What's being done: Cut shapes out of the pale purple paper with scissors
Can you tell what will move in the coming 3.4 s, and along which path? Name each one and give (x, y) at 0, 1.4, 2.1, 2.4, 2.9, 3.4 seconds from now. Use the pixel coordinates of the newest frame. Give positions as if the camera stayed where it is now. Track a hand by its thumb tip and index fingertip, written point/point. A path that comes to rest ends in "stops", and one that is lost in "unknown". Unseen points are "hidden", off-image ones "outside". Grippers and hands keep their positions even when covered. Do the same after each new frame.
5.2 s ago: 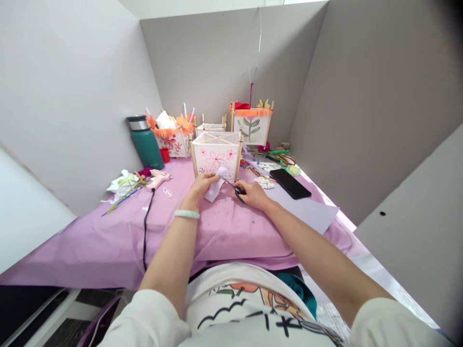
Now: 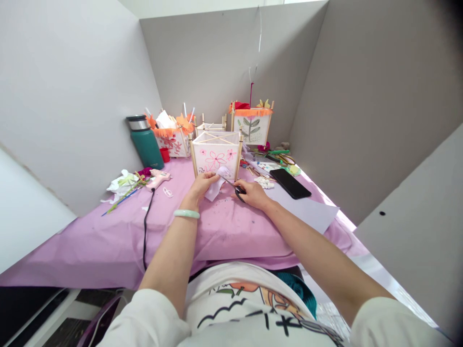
small piece of pale purple paper: (216, 184) (218, 186) (214, 184) (216, 187) (216, 190) (220, 193)
left hand: (224, 176)/(222, 179) (226, 179)/(224, 183) (219, 171)/(218, 172) (225, 177)/(222, 179) (226, 177)/(221, 181) (232, 182)/(228, 186)
right hand: (232, 195)/(233, 188) (232, 195)/(233, 187) (235, 195)/(234, 183) (235, 195)/(232, 188) (281, 162)/(280, 160) (273, 158)/(274, 161)

